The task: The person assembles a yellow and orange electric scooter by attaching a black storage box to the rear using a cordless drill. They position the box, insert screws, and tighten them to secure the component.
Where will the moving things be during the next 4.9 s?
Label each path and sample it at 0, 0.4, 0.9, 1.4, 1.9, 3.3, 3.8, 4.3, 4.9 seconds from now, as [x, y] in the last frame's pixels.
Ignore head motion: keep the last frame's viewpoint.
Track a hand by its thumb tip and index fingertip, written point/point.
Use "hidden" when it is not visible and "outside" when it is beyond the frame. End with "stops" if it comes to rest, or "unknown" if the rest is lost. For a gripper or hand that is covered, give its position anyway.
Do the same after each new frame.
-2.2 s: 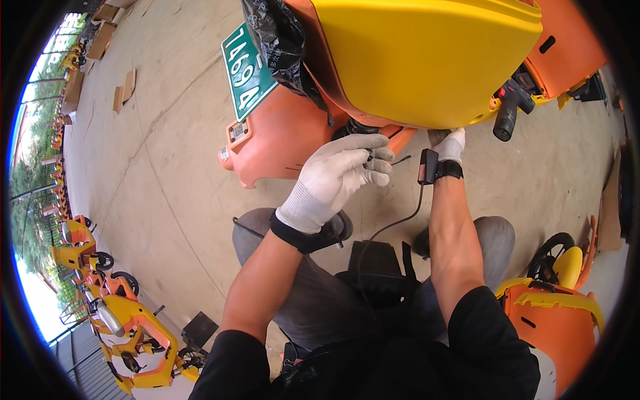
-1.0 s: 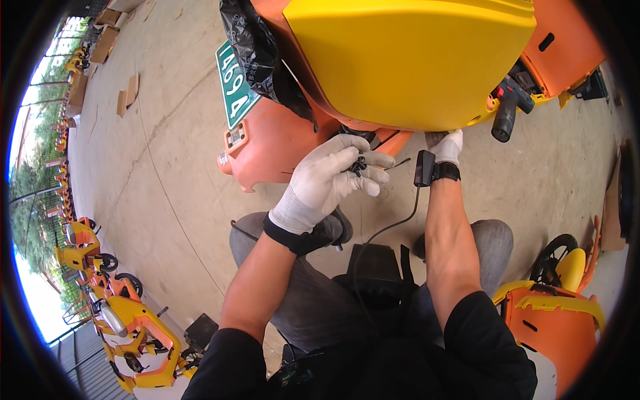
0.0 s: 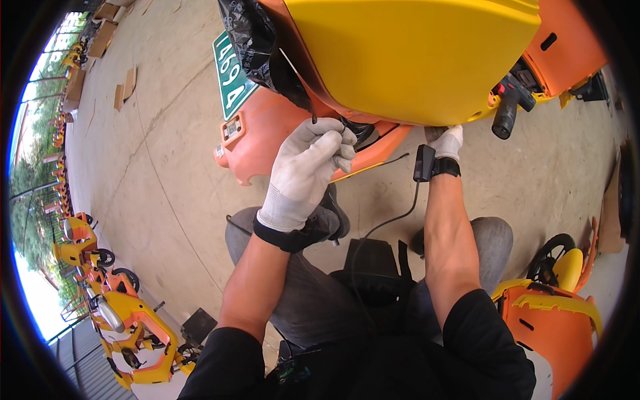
handful of small black screws: [337, 142] [328, 136] [326, 134] [320, 132] [319, 131] hidden hidden hidden hidden
left hand: [330, 132]/[338, 125] [338, 129]/[339, 121] [346, 122]/[346, 125] [341, 117]/[343, 126] [343, 118]/[339, 125] [333, 124]/[344, 148] [418, 133]/[419, 139] [415, 133]/[411, 132] [413, 130]/[409, 134]
right hand: [456, 114]/[443, 108] [456, 115]/[443, 109] [458, 114]/[444, 107] [458, 113]/[443, 107] [457, 115]/[443, 109] [458, 113]/[445, 105] [458, 114]/[442, 110] [460, 117]/[443, 116] [517, 107]/[515, 126]

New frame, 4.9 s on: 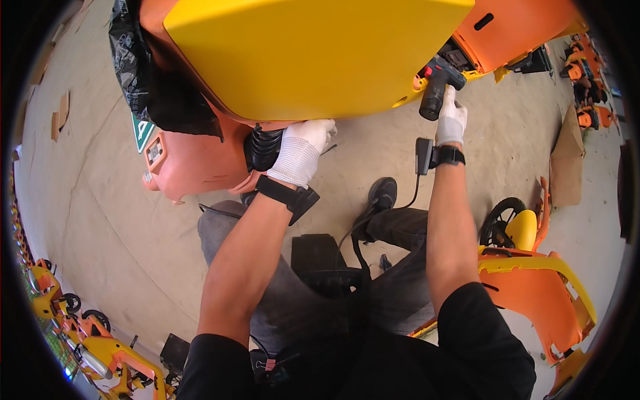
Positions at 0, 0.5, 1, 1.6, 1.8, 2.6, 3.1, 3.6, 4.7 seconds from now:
blue and black cordless drill: [443, 76] [512, 76] [448, 225] [341, 221] [338, 220] [327, 228] [329, 225] [322, 222] [410, 227]
left hand: [334, 126]/[331, 130] [337, 125]/[336, 130] [335, 115]/[338, 119] [346, 128]/[340, 126] [343, 127]/[336, 127] [352, 115]/[346, 122] [351, 121]/[345, 124] [351, 109]/[348, 115] [345, 119]/[349, 123]
right hand: [447, 88]/[446, 106] [488, 93]/[486, 89] [412, 216]/[417, 200] [345, 230]/[345, 201] [354, 219]/[347, 204] [352, 233]/[349, 203] [349, 231]/[348, 211] [339, 215]/[346, 203] [380, 239]/[388, 220]

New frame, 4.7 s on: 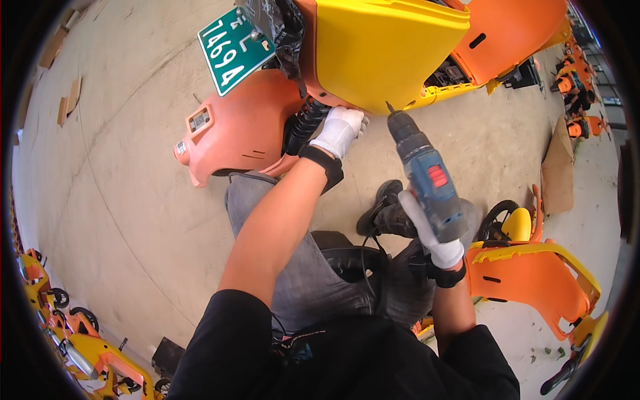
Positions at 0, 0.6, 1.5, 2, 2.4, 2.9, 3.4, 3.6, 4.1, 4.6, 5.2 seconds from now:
blue and black cordless drill: [430, 180] [431, 158] [421, 162] [422, 163] [422, 163] [422, 163] [421, 166] [422, 166] [420, 162] [407, 163] [395, 166]
small black screw: hidden hidden hidden hidden hidden [358, 128] [358, 134] [357, 139] [356, 141] [358, 150] [356, 149]
left hand: [363, 115]/[366, 119] [362, 137]/[370, 131] [351, 121]/[360, 125] [356, 129]/[359, 128] [354, 125]/[357, 127] [354, 119]/[355, 130] [359, 124]/[353, 138] [361, 130]/[352, 140] [359, 134]/[350, 142] [359, 144]/[350, 154] [357, 143]/[348, 152]
right hand: [404, 197]/[410, 182] [416, 177]/[409, 166] [409, 181]/[403, 166] [408, 181]/[403, 169] [408, 181]/[403, 170] [409, 182]/[403, 170] [409, 188]/[405, 169] [412, 188]/[407, 171] [412, 176]/[406, 180] [396, 171]/[398, 189] [385, 179]/[400, 184]

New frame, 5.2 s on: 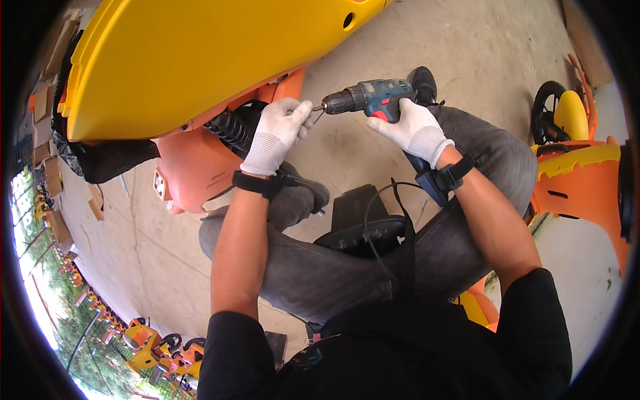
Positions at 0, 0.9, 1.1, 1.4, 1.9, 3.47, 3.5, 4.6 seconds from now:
blue and black cordless drill: [380, 98] [365, 106] [360, 104] [357, 104] [363, 103] [338, 90] [338, 90] [332, 89]
handful of small black screws: hidden hidden hidden [316, 94] hidden [308, 77] [308, 77] [281, 99]
small black screw: [313, 109] [328, 86] [332, 82] [318, 80] [329, 73] [304, 61] [305, 61] hidden
left hand: [310, 102]/[307, 117] [327, 83]/[324, 85] [330, 78]/[329, 81] [318, 75]/[322, 77] [302, 59]/[310, 51] [300, 60]/[307, 57] [300, 60]/[308, 57] [274, 89]/[289, 88]
right hand: [371, 122]/[401, 116] [358, 113]/[371, 123] [355, 113]/[366, 122] [353, 111]/[363, 120] [358, 110]/[365, 124] [332, 97]/[338, 112] stops

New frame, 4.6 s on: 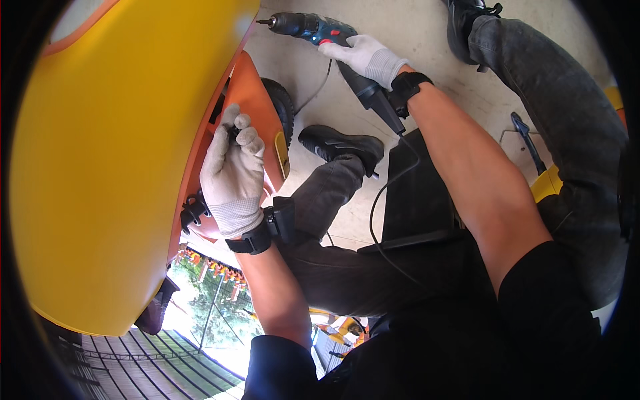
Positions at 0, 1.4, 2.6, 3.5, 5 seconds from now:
blue and black cordless drill: [320, 30] outside hidden hidden hidden
left hand: [214, 132]/[235, 107] [226, 136]/[252, 122] [180, 148]/[208, 111] [210, 147]/[245, 127] [136, 388]/[145, 371]
right hand: [321, 49]/[342, 56] [387, 4]/[387, 21] outside/[103, 370] outside/[75, 287] unknown

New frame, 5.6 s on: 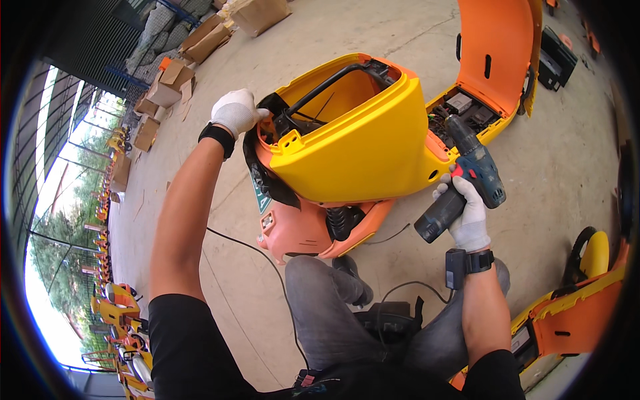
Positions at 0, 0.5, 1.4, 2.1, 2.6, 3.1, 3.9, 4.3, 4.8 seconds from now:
blue and black cordless drill: [477, 170] [480, 170] [483, 168] [479, 167] [481, 165] [491, 167] [489, 164] [487, 165] [487, 173]
black plastic bag: [262, 155] [261, 179] [264, 184] [272, 182] [266, 176] [271, 184] [266, 171] stops
left hand: [266, 111]/[247, 113] [241, 186]/[239, 194] [245, 219]/[246, 230] [263, 215]/[262, 227] [281, 205]/[271, 203] [300, 214]/[296, 212] [299, 215]/[313, 206] [263, 198]/[280, 199] [266, 173]/[276, 189]
right hand: [458, 177]/[454, 168] [463, 177]/[458, 167] [468, 176]/[462, 166] [463, 177]/[458, 166] [464, 176]/[459, 165] [474, 173]/[467, 163] [475, 174]/[469, 164] [473, 174]/[468, 164] [473, 185]/[468, 175]

